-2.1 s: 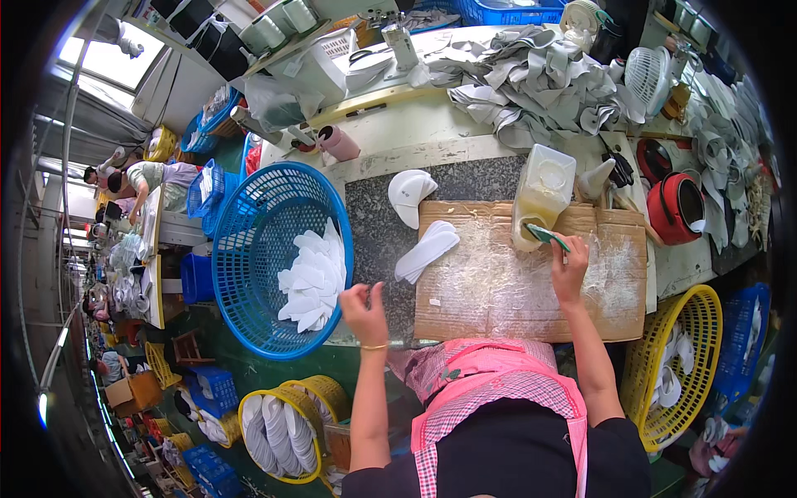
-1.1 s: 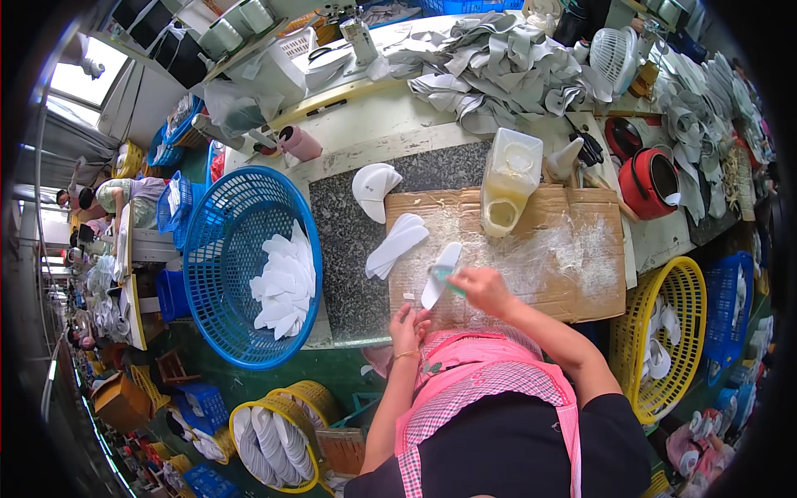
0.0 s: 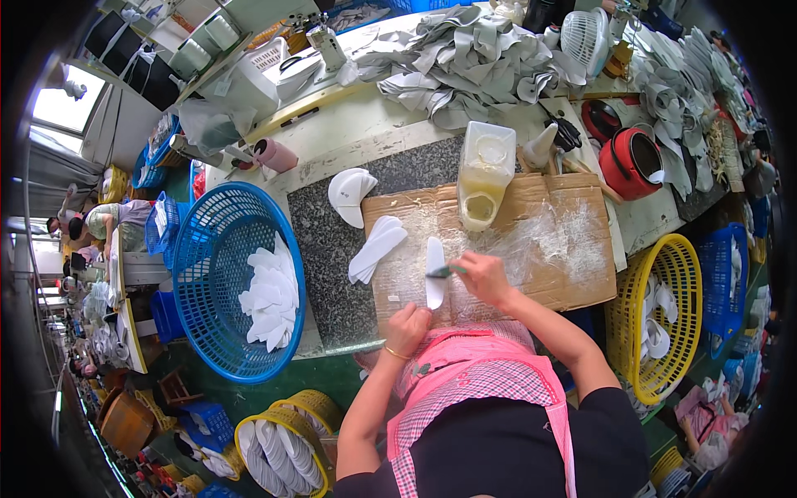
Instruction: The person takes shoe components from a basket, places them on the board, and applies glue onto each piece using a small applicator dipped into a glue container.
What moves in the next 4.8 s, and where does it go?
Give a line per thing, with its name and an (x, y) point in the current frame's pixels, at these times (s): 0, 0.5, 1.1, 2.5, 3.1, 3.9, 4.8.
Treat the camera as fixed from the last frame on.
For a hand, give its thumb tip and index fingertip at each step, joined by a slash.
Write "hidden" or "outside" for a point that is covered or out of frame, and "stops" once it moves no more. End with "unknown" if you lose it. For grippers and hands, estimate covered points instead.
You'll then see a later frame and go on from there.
green glue applicator: (445, 271) (438, 257) (497, 212) (458, 287) (473, 270) (453, 275) (478, 218)
white fabric shoe piece: hidden hidden (378, 246) (447, 280) (448, 277) (444, 270) hidden
left hand: (428, 313)/(426, 318) (426, 310)/(420, 317) (313, 285)/(303, 299) (403, 305)/(396, 305) (427, 302)/(397, 298) (431, 315)/(428, 318) (288, 296)/(287, 304)
right hand: (457, 270)/(452, 266) (455, 259)/(445, 253) (507, 217)/(502, 209) (472, 289)/(469, 283) (490, 274)/(480, 264) (465, 273)/(464, 268) (486, 225)/(484, 216)

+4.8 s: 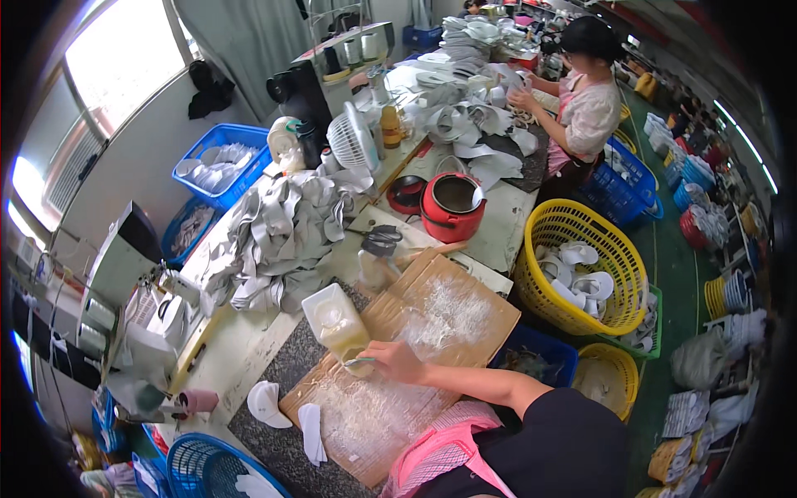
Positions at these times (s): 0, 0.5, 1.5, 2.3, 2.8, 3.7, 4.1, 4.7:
green glue applicator: (359, 362) (365, 362) (367, 406) (360, 398) (371, 346) (347, 395) (363, 350) (373, 354)
white fabric shoe piece: (311, 432) (311, 428) (365, 424) (364, 425) (348, 423) (356, 423) hidden hidden
left hand: (278, 497)/outside (309, 447)/(304, 446) (375, 447)/(364, 446) (374, 449)/(359, 461) (376, 448)/(374, 454) (389, 449)/(387, 455) outside (334, 458)/(327, 455)
right hand: (369, 362)/(361, 358) (370, 359)/(367, 354) (380, 410)/(372, 409) (370, 396)/(364, 393) (376, 342)/(374, 339) (355, 390)/(350, 387) (370, 348)/(364, 344) (379, 348)/(382, 347)

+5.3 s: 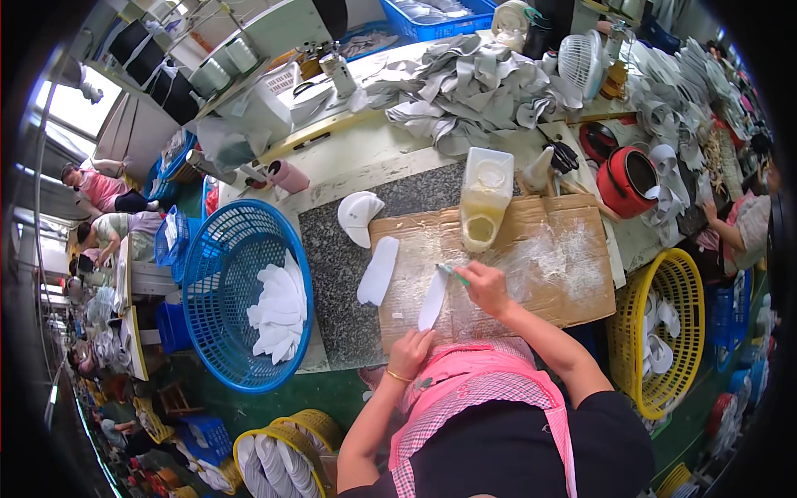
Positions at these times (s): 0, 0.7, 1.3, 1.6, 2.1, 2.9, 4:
green glue applicator: (453, 274) (442, 288) (470, 266) (439, 276) (433, 290) (497, 239) (449, 255)
white fabric shoe piece: hidden hidden hidden hidden hidden (377, 269) (430, 296)
left hand: (429, 341)/(433, 332) (428, 334)/(419, 343) (404, 328)/(387, 333) (413, 332)/(396, 335) (411, 330)/(390, 334) (384, 306)/(376, 294) (426, 331)/(419, 334)
right hand: (466, 280)/(456, 271) (456, 286)/(454, 279) (477, 267)/(478, 264) (445, 288)/(444, 283) (445, 293)/(437, 289) (504, 238)/(505, 234) (457, 259)/(454, 252)

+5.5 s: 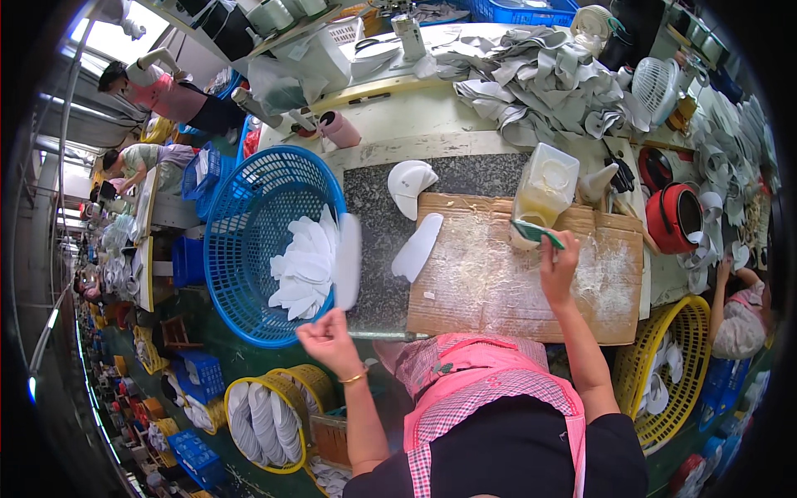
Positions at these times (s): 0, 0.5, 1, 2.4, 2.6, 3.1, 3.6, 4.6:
green glue applicator: (537, 233) (541, 238) (462, 288) (516, 255) (457, 292) (483, 247) (538, 234) (458, 318)
white fabric shoe piece: (418, 247) (416, 245) (464, 283) (450, 285) (452, 284) (442, 288) hidden hidden
white fabric shoe piece: hidden hidden hidden hidden hidden hidden (416, 244) (461, 284)
left hand: (336, 308)/(318, 329) (411, 280)/(404, 269) (450, 328)/(450, 325) (426, 315)/(411, 319) (430, 318)/(415, 319) (418, 316)/(395, 321) (389, 288)/(373, 282) (448, 321)/(439, 326)
right hand: (544, 237)/(544, 230) (552, 239)/(553, 236) (476, 290)/(470, 285) (523, 259)/(524, 255) (466, 304)/(464, 297) (495, 251)/(490, 243) (545, 239)/(544, 232) (471, 322)/(462, 319)

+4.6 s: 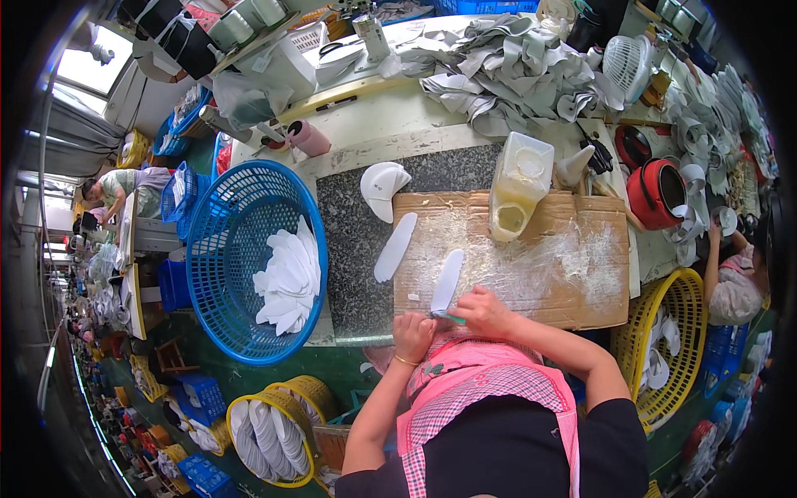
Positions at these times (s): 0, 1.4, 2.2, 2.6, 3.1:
green glue applicator: (447, 316) (448, 251) (524, 225) (515, 234) (437, 285)
white fabric shoe piece: hidden hidden (396, 246) (418, 258) (432, 283)
left hand: (437, 320)/(429, 325) (423, 318)/(408, 321) (366, 294)/(355, 294) (400, 295)/(402, 290) (433, 330)/(432, 326)
right hand: (461, 319)/(450, 317) (461, 257)/(454, 249) (533, 226)/(534, 222) (524, 233)/(525, 233) (452, 290)/(442, 286)

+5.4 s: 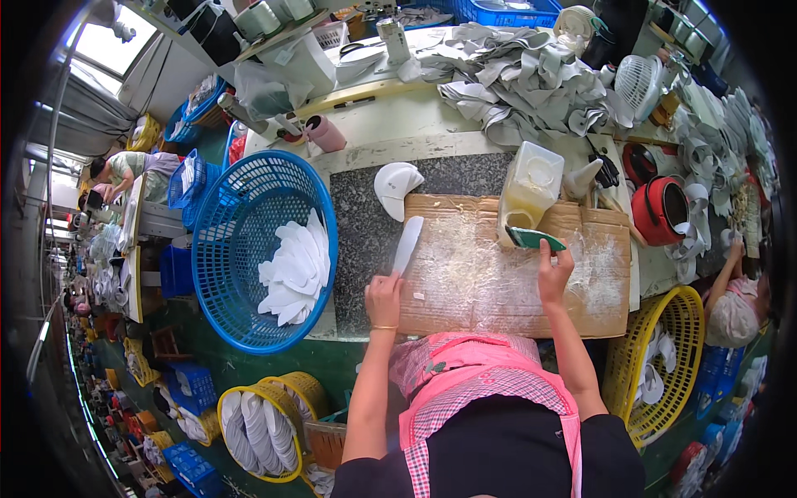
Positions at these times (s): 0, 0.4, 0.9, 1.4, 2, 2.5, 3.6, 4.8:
green glue applicator: (533, 238) (454, 274) (451, 294) (516, 247) (465, 290) (493, 252) (450, 279) (433, 281)
white fabric shoe piece: (407, 247) (445, 286) (445, 286) (444, 279) (457, 290) (455, 291) hidden hidden
left hand: (403, 283)/(396, 273) (437, 329)/(438, 323) (432, 322)/(426, 327) (415, 310)/(413, 314) (434, 318)/(418, 321) (431, 319)/(412, 324) (426, 306)/(424, 304) (418, 315)/(395, 317)
right hand: (543, 239)/(543, 239) (469, 276)/(463, 270) (467, 292)/(456, 288) (523, 254)/(522, 246) (476, 292)/(477, 288) (499, 256)/(498, 250) (460, 282)/(453, 278) (442, 280)/(438, 276)

